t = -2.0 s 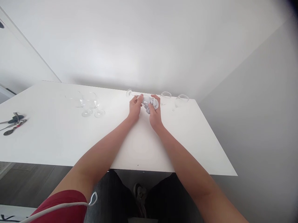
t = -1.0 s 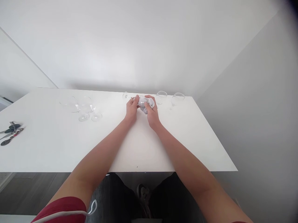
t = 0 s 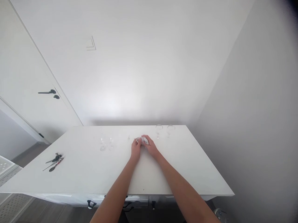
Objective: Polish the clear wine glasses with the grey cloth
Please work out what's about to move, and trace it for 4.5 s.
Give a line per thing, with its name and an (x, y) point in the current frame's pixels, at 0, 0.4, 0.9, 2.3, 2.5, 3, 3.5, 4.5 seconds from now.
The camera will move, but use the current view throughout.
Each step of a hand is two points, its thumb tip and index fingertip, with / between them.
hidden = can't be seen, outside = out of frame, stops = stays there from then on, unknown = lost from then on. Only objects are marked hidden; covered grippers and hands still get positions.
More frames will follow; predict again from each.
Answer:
grey cloth: (144, 141) (156, 145) (149, 154) (150, 155) (149, 151) (151, 146) (141, 150) (145, 149)
clear wine glass: (139, 141) (142, 147) (142, 154) (145, 150) (143, 150) (144, 148) (137, 148) (139, 145)
left hand: (141, 138)/(143, 139) (141, 151)/(141, 156) (140, 157)/(142, 152) (138, 157)/(142, 153) (137, 156)/(140, 155) (139, 157)/(142, 153) (136, 155)/(138, 160) (138, 146)/(141, 140)
right hand: (143, 141)/(141, 138) (154, 143)/(154, 143) (150, 151)/(148, 146) (154, 152)/(149, 148) (142, 159)/(143, 147) (150, 145)/(149, 143) (141, 147)/(139, 152) (142, 150)/(143, 151)

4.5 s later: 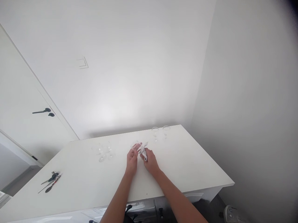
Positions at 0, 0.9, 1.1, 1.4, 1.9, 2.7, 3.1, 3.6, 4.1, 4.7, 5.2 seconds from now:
grey cloth: (144, 152) (151, 148) (148, 151) (148, 153) (145, 154) (146, 153) (148, 158) (141, 160) (142, 161) (169, 151) (171, 155)
clear wine glass: (137, 149) (136, 150) (133, 149) (135, 150) (135, 152) (136, 152) (136, 152) (136, 150) (141, 148) (168, 136) (169, 138)
left hand: (136, 150)/(139, 144) (132, 150)/(134, 144) (130, 150)/(128, 143) (134, 153)/(132, 145) (135, 152)/(132, 144) (135, 153)/(134, 144) (135, 156)/(134, 145) (137, 151)/(133, 143) (142, 153)/(136, 142) (136, 149)/(132, 160) (130, 150)/(131, 160)
right hand: (140, 154)/(142, 154) (149, 147)/(148, 149) (151, 145)/(147, 145) (150, 144)/(146, 148) (151, 146)/(145, 148) (149, 147)/(146, 150) (149, 147)/(148, 153) (140, 163)/(138, 161) (141, 163)/(141, 158) (169, 153)/(168, 149) (170, 154)/(171, 154)

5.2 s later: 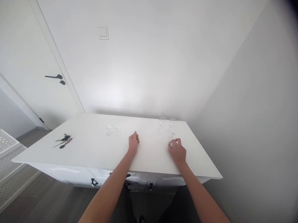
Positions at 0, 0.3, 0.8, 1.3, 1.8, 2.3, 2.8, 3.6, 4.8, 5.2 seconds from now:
grey cloth: (172, 144) (168, 146) (162, 147) (162, 148) (151, 135) (150, 131) (148, 134) (147, 135) (144, 135) (153, 133)
clear wine glass: (116, 128) (116, 128) (117, 126) (134, 132) (140, 133) (140, 132) (142, 134) (141, 135) (140, 134) (146, 134)
left hand: (136, 131)/(136, 139) (118, 133)/(119, 135) (116, 129)/(116, 126) (136, 133)/(132, 128) (140, 135)/(138, 129) (141, 135)/(138, 129) (142, 137)/(140, 130) (143, 137)/(141, 131) (143, 138)/(141, 132) (144, 141)/(147, 137)
right hand: (171, 143)/(171, 143) (167, 144)/(167, 146) (167, 145)/(161, 143) (161, 149)/(163, 144) (157, 133)/(154, 131) (150, 134)/(149, 132) (148, 141)/(151, 127) (151, 138)/(148, 129) (148, 135)/(145, 131) (153, 132)/(154, 131)

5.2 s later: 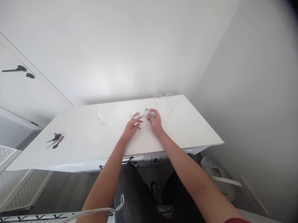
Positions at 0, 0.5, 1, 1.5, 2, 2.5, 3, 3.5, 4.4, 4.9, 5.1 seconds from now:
grey cloth: (149, 114) (151, 112) (146, 114) (144, 117) (141, 113) (143, 119) (150, 117) (144, 112) (141, 115) (148, 118) (148, 117)
clear wine glass: (141, 116) (146, 120) (142, 119) (145, 122) (138, 114) (142, 122) (146, 120) (142, 117) (139, 118) (145, 120) (145, 120)
left hand: (140, 124)/(143, 120) (141, 124)/(146, 127) (140, 122)/(139, 126) (144, 127)/(145, 130) (136, 118)/(138, 121) (141, 127)/(137, 132) (143, 126)/(144, 129) (138, 121)/(136, 127) (137, 121)/(135, 127) (143, 126)/(142, 130) (141, 125)/(142, 126)
right hand: (149, 113)/(150, 111) (151, 113)/(153, 110) (143, 121)/(142, 119) (150, 115)/(147, 118) (144, 118)/(141, 116) (146, 122)/(142, 114) (152, 112)/(150, 116) (143, 120)/(139, 113) (141, 122)/(136, 116) (150, 113)/(150, 118) (151, 112)/(148, 114)

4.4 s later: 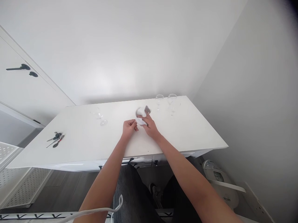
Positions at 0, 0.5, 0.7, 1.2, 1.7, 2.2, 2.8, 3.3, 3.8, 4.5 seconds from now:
grey cloth: (142, 115) (149, 119) (149, 118) (146, 115) (151, 120) (144, 118) (141, 118) (140, 118) (141, 124) (138, 122)
clear wine glass: (141, 118) (147, 121) (146, 121) (143, 120) (147, 121) (142, 119) (139, 118) (136, 117) (133, 117) (132, 117)
left hand: (138, 121)/(136, 127) (144, 127)/(143, 131) (143, 125)/(143, 127) (141, 125)/(138, 130) (143, 126)/(145, 129) (143, 125)/(142, 128) (143, 124)/(142, 120) (141, 123)/(133, 111) (136, 120)/(132, 110) (132, 121)/(131, 111)
right hand: (142, 123)/(137, 117) (152, 114)/(152, 119) (152, 113)/(149, 115) (144, 123)/(140, 119) (155, 113)/(151, 119) (146, 117)/(145, 120) (144, 116)/(139, 116) (142, 117)/(138, 117) (139, 121)/(136, 122) (136, 127)/(140, 127)

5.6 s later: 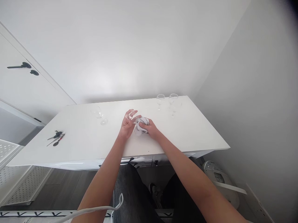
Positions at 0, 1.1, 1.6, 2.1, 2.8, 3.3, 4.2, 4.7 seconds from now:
grey cloth: (142, 125) (146, 123) (149, 121) (146, 124) (139, 125) (135, 129) (142, 126) (162, 123)
clear wine glass: (133, 118) (133, 119) (134, 119) (133, 121) (130, 117) (131, 117) (138, 114) (160, 107)
left hand: (131, 121)/(133, 111) (135, 127)/(131, 115) (137, 125)/(133, 113) (133, 127)/(132, 114) (134, 119)/(127, 111) (135, 119)/(129, 111) (122, 115)/(127, 111) (123, 114)/(129, 117)
right hand: (139, 124)/(139, 124) (147, 114)/(144, 119) (148, 115)/(149, 118) (144, 118)/(144, 121) (137, 129)/(138, 128) (137, 133)/(134, 128) (142, 129)/(143, 127) (162, 125)/(161, 121)

